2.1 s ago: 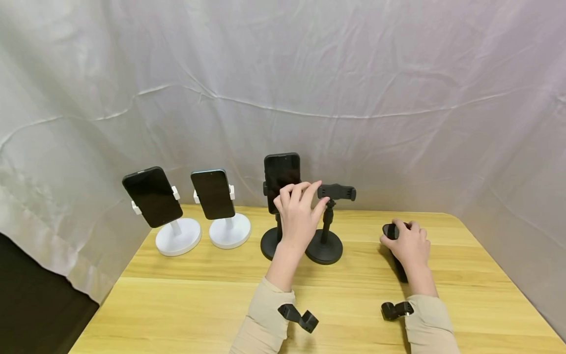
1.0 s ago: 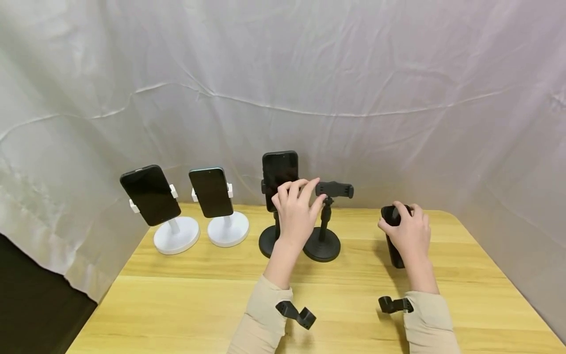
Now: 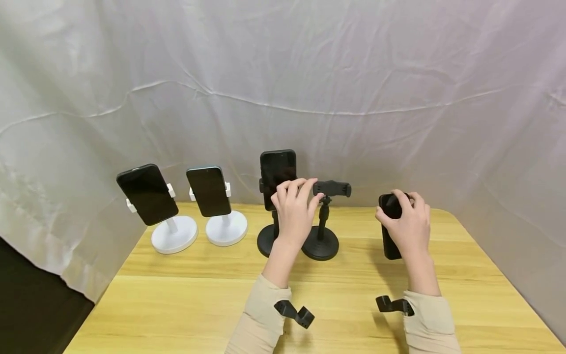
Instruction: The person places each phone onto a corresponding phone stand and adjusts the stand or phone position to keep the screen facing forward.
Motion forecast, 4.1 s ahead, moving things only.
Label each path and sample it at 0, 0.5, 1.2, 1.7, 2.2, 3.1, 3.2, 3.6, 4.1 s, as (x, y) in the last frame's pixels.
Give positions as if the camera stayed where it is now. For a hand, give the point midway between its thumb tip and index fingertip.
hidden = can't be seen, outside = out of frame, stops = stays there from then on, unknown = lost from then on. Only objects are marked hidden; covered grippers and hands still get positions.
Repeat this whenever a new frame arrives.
black smartphone: (394, 225) (393, 223) (390, 220) (385, 218) (374, 214) (354, 205) (352, 204) (351, 204) hidden
right hand: (388, 200) (387, 198) (384, 195) (379, 195) (367, 191) (351, 181) stops

